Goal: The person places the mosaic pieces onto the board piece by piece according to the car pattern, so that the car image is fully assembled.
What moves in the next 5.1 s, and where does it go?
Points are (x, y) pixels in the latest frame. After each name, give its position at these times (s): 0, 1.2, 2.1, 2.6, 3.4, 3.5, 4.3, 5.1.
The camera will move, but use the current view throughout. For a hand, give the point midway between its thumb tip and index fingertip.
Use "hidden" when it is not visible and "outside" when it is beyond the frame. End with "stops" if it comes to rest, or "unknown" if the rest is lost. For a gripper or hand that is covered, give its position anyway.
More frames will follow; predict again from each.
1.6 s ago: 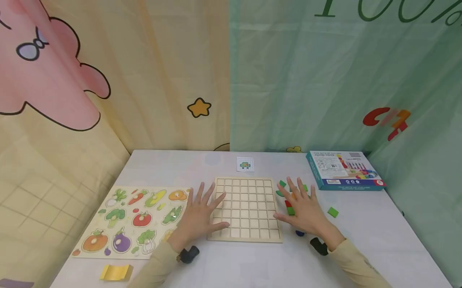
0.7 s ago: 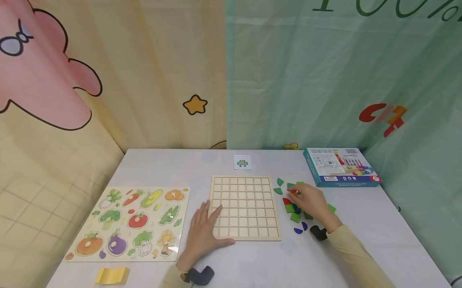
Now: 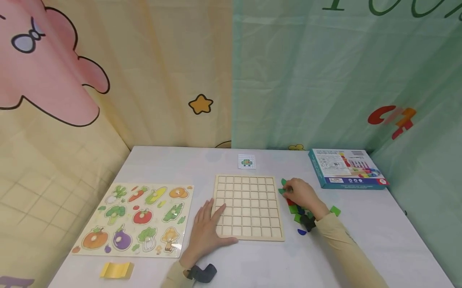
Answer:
dark green quarter-circle tile: (282, 191) (268, 194) (240, 194) stops
right hand: (282, 193) (264, 196) (240, 192) (238, 193) (238, 194) (238, 194) (288, 198) (293, 212)

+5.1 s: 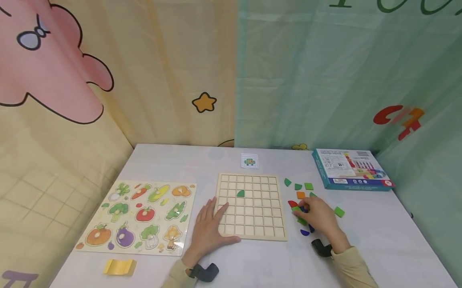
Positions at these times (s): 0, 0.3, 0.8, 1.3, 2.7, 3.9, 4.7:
light green square tile: (296, 210) (296, 210) (297, 211) (295, 213) (265, 197) (248, 193) (249, 194)
right hand: (296, 213) (295, 214) (295, 216) (294, 216) (265, 199) (249, 193) (251, 194)

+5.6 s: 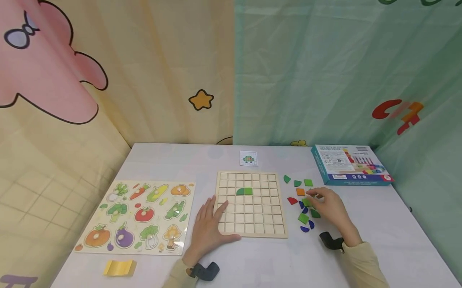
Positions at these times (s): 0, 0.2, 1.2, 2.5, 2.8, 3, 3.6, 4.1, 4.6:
dark green quarter-circle tile: (313, 193) (313, 193) (312, 192) (279, 189) (270, 188) (264, 187) (256, 191) stops
right hand: (307, 197) (313, 196) (313, 196) (278, 191) (269, 190) (265, 190) (257, 192) stops

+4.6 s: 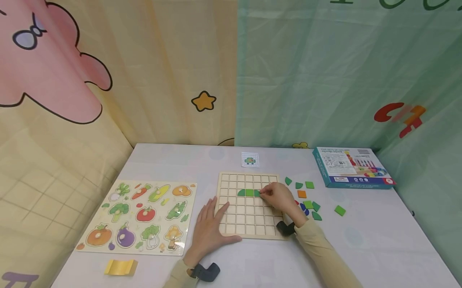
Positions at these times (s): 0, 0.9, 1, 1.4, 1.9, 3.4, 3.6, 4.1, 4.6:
dark green quarter-circle tile: (288, 181) (288, 181) (288, 181) (288, 181) (287, 180) (249, 192) (241, 193) (234, 199) (232, 200)
right hand: (259, 196) (299, 199) (301, 198) (294, 186) (289, 183) (248, 196) (241, 196) (233, 200) (230, 202)

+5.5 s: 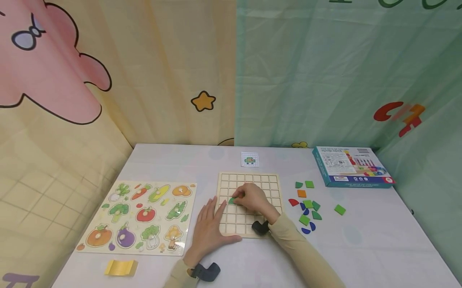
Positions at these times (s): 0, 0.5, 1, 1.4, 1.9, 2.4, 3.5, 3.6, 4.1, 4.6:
light green square tile: (310, 184) (310, 184) (310, 184) (310, 184) (310, 185) (311, 189) (274, 195) (266, 197) (243, 199) (241, 200)
right hand: (231, 201) (245, 200) (288, 193) (307, 187) (309, 188) (310, 193) (273, 197) (266, 199) (243, 199) (241, 199)

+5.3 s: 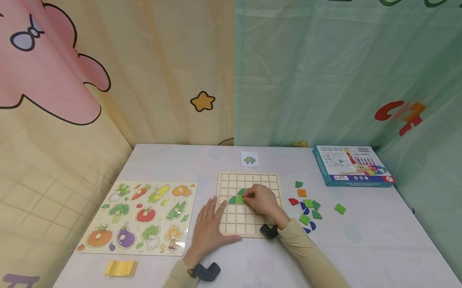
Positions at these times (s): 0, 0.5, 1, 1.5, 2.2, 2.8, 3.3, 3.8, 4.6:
orange square tile: (302, 193) (302, 193) (302, 193) (302, 193) (303, 193) (297, 191) (264, 195) (250, 199) (250, 200)
right hand: (241, 200) (245, 203) (280, 193) (299, 193) (300, 196) (294, 195) (263, 198) (250, 200) (249, 200)

